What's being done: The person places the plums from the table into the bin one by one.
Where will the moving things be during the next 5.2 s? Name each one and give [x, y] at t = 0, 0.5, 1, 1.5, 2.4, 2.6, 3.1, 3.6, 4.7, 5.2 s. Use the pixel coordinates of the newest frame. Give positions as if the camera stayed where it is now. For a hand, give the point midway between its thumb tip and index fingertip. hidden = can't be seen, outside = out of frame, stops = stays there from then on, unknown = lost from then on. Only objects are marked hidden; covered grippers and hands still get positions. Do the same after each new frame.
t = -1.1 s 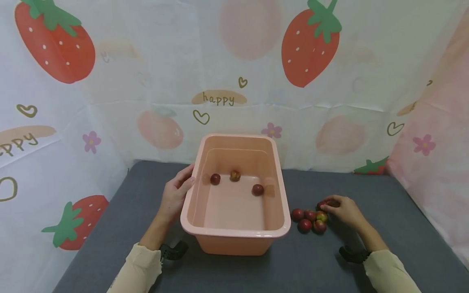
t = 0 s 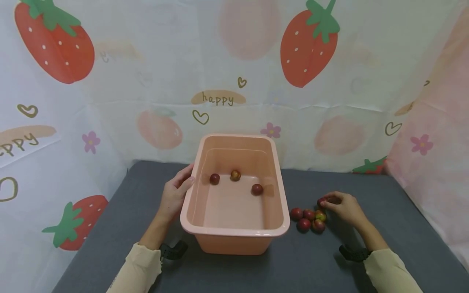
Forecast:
dark red plum: [322, 203] [323, 196] [323, 184] [322, 167] [303, 137] [297, 131] [275, 127] [257, 133] [234, 148] [231, 152]
right hand: [313, 197] [313, 190] [314, 179] [313, 163] [295, 137] [291, 131] [269, 127] [251, 132] [229, 147] [226, 153]

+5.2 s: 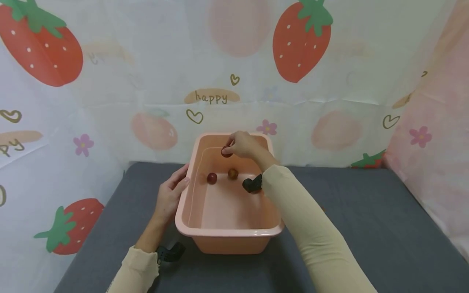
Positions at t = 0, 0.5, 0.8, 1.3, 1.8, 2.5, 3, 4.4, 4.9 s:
dark red plum: [226, 151] [224, 156] [225, 159] [225, 166] [225, 181] stops
right hand: [221, 152] [220, 157] [221, 159] [222, 158] [217, 150] [242, 142] [271, 158] [310, 203] [309, 206]

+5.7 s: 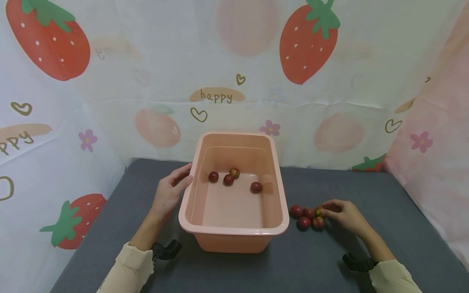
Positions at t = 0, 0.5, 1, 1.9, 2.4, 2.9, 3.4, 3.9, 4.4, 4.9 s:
yellow-green and red plum: [320, 212] [322, 210] [325, 207] [327, 184] [323, 167] [311, 154] [299, 140] [277, 136] [250, 136] [231, 143]
right hand: [312, 205] [314, 203] [316, 199] [321, 178] [317, 163] [305, 152] [293, 139] [272, 135] [247, 136] [227, 142]

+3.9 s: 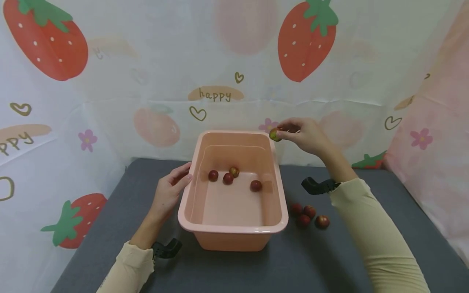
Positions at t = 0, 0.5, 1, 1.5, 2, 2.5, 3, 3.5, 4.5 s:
yellow-green and red plum: [276, 134] [249, 135] [229, 142] [219, 152] [218, 159] [219, 163] [220, 166] [227, 189] [227, 189]
right hand: [271, 133] [246, 134] [226, 140] [216, 152] [215, 160] [217, 164] [218, 166] [216, 163] [252, 158]

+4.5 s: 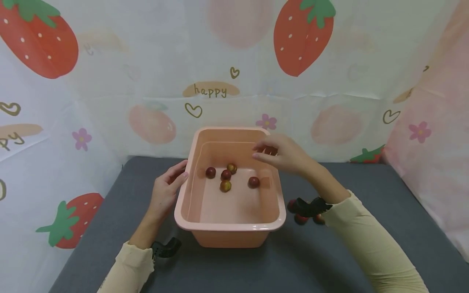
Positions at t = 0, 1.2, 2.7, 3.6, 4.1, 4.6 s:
right hand: [249, 155] [305, 194] [309, 213] stops

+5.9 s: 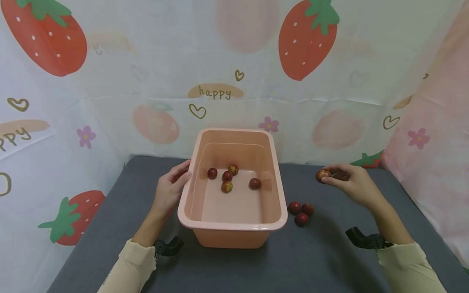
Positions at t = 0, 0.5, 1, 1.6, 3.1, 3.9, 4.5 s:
red-orange plum: [322, 176] [309, 153] [288, 135] [260, 127] [218, 144] [212, 159] [215, 164]
right hand: [314, 173] [300, 153] [282, 136] [255, 129] [214, 145] [210, 159] [213, 165]

